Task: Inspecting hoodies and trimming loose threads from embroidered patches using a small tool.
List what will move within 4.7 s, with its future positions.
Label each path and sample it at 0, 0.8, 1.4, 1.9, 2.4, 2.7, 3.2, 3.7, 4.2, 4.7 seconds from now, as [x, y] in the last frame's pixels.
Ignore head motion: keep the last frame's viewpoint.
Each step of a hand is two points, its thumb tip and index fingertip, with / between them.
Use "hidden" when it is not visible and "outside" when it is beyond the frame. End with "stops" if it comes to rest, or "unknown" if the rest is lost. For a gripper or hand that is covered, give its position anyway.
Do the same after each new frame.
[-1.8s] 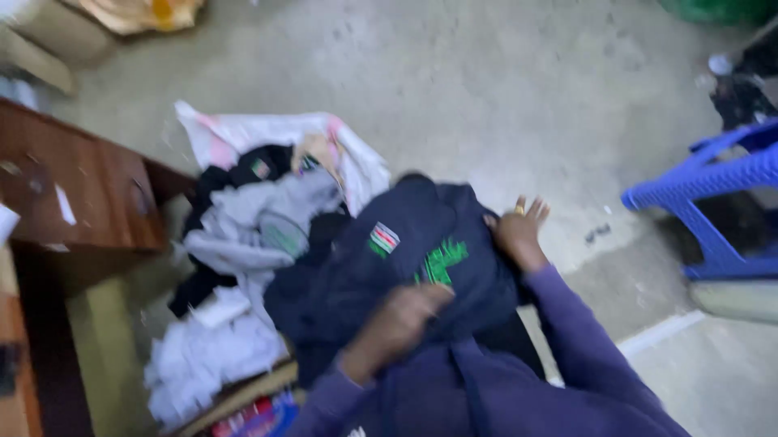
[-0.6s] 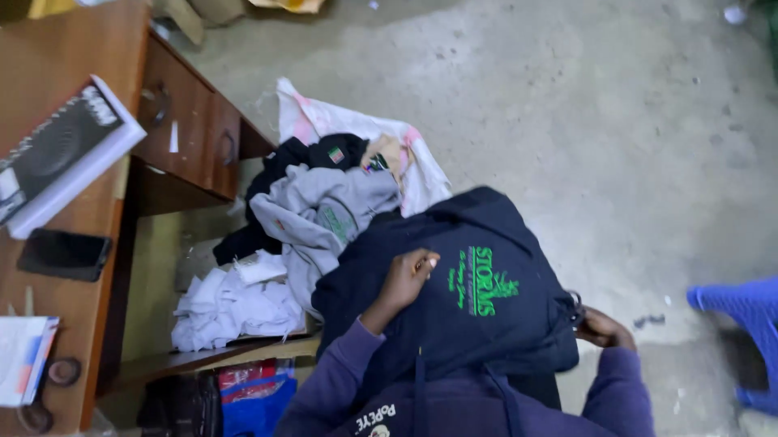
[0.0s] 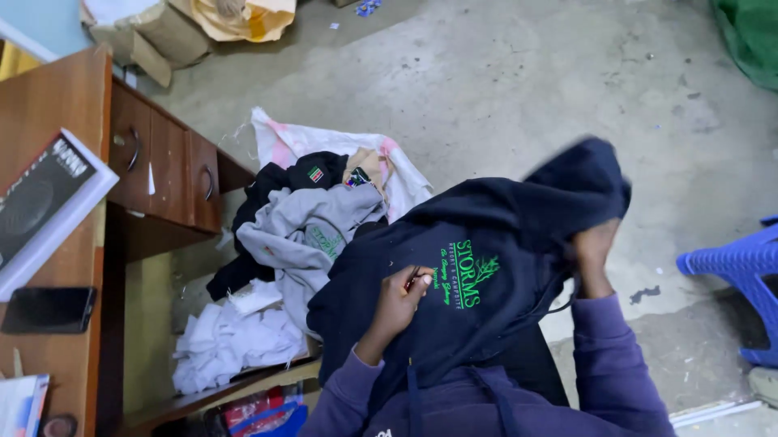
navy hoodie with green logo: [456, 267] [411, 282] [551, 319] stops
grey hoodie with green logo: [304, 237] [304, 237] [306, 231] [284, 218] [295, 222] [417, 174] [417, 222] [387, 267] [425, 277] [413, 269]
small black thread snips: [417, 279] hidden hidden [263, 248] hidden hidden hidden [446, 378] [458, 383] [476, 338]
left hand: [429, 276]/[435, 272] [361, 248]/[368, 245] [306, 253]/[298, 246] [274, 235]/[281, 231] [354, 235]/[366, 230] [375, 315]/[403, 288] [352, 264]/[347, 259] [447, 381]/[433, 380] [451, 387]/[467, 385] [482, 346]/[489, 341]
right hand: [536, 228]/[543, 209] [553, 257]/[578, 247] [504, 215]/[503, 213] [378, 227]/[372, 222] [294, 272]/[301, 232] [360, 254]/[369, 240] [455, 245]/[451, 263] [474, 273]/[457, 250] [480, 340]/[466, 310] [509, 300]/[498, 297]

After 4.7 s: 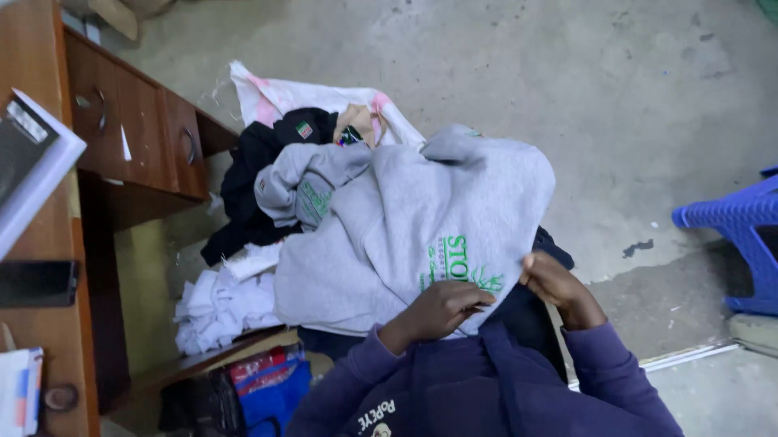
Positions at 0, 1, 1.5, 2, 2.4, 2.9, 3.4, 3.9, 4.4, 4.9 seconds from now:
grey hoodie with green logo: [413, 237] [410, 247] [415, 239] [412, 240] [412, 239] [415, 242] [420, 252] [427, 241] stops
small black thread snips: [479, 305] [436, 277] [417, 264] [426, 262] [425, 262] [429, 264] [433, 266] [438, 269] [451, 280] [455, 277]
left hand: [486, 313]/[492, 307] [464, 283]/[470, 277] [419, 279]/[409, 253] [426, 273]/[421, 255] [423, 274]/[425, 258] [442, 321]/[439, 280] [455, 335]/[471, 330] [443, 277]/[443, 257] [454, 284]/[456, 266] [457, 282]/[458, 265]
right hand: [512, 265]/[501, 262] [441, 245]/[440, 237] [422, 252]/[422, 248] [432, 243]/[433, 244] [430, 243]/[432, 246] [530, 230]/[525, 255] [474, 284]/[452, 262] [471, 279]/[470, 268] [475, 271]/[473, 259] [481, 277]/[478, 267]

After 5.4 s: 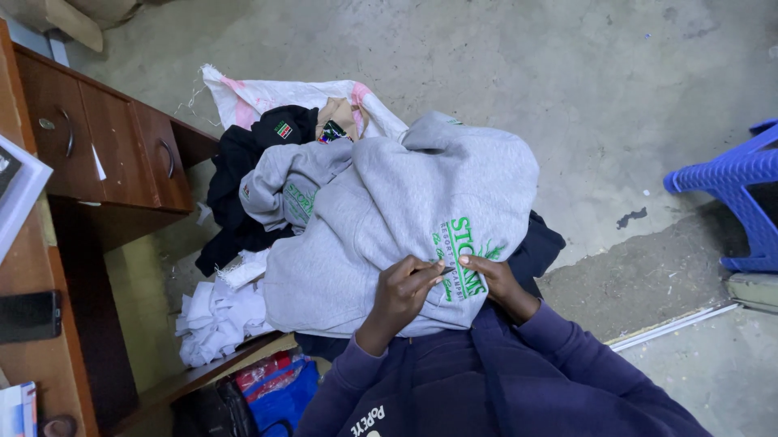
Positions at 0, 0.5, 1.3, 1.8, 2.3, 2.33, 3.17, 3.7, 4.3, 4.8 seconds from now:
small black thread snips: [441, 272] [444, 260] [444, 262] [446, 263] [443, 257] [442, 257] [444, 255] stops
left hand: [442, 276]/[446, 269] [442, 269]/[444, 256] [443, 268]/[443, 254] [450, 268]/[447, 251] [443, 264]/[444, 254] [443, 264]/[443, 253] [443, 261]/[441, 248] [443, 262]/[446, 252] [441, 257]/[442, 246] [446, 256]/[441, 242]
right hand: [475, 262]/[471, 252] [459, 261]/[455, 247] [458, 260]/[455, 247] [458, 261]/[456, 248] [456, 262]/[455, 250] [456, 262]/[455, 249] [455, 262]/[454, 250] [455, 264]/[454, 249] [456, 263]/[456, 251] [454, 265]/[453, 256]

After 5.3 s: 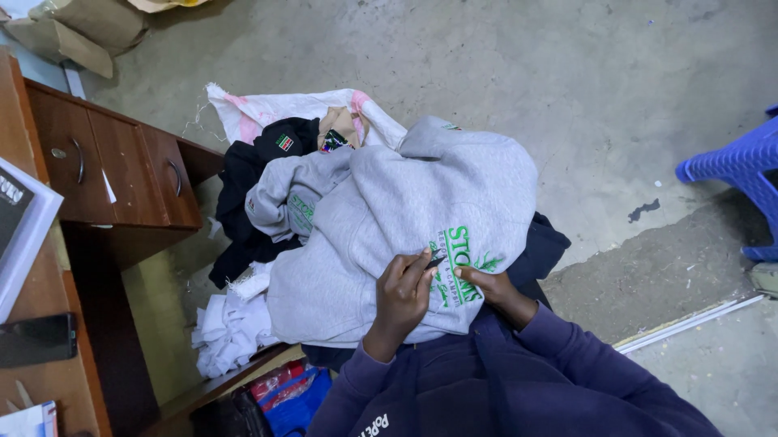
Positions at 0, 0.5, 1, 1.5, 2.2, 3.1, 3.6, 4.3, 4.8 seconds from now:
small black thread snips: [435, 261] [438, 258] [434, 254] [432, 252] [433, 254] [431, 249] [398, 231] [416, 245] [422, 244]
left hand: [436, 266]/[432, 252] [437, 264]/[435, 250] [432, 261]/[432, 249] [434, 258]/[430, 245] [434, 259]/[431, 243] [426, 256]/[429, 245] [407, 244]/[402, 229] [418, 250]/[421, 236] [422, 249]/[425, 239]

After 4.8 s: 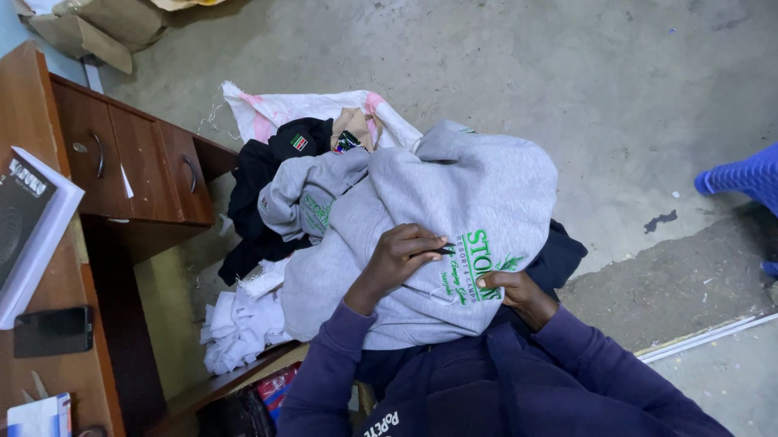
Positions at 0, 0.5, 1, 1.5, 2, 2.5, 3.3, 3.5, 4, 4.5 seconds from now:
right hand: [475, 283]/[463, 258] [471, 282]/[461, 265] stops

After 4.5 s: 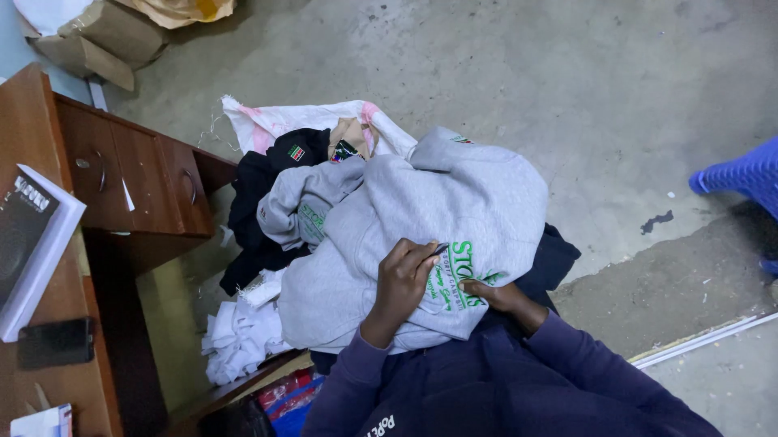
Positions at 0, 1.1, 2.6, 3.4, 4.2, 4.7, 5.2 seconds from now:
small black thread snips: [438, 250] [437, 270] [444, 275] [448, 333] [454, 326] [434, 299] [434, 297]
left hand: [435, 256]/[436, 245] [436, 274]/[434, 259] [445, 280]/[449, 275] [451, 337]/[454, 317] [456, 330]/[458, 315] [438, 303]/[437, 287] [435, 301]/[438, 285]
right hand: [458, 287]/[450, 274] [464, 267]/[455, 255] [466, 259]/[459, 249] [457, 299]/[445, 269] [456, 285]/[454, 272] stops

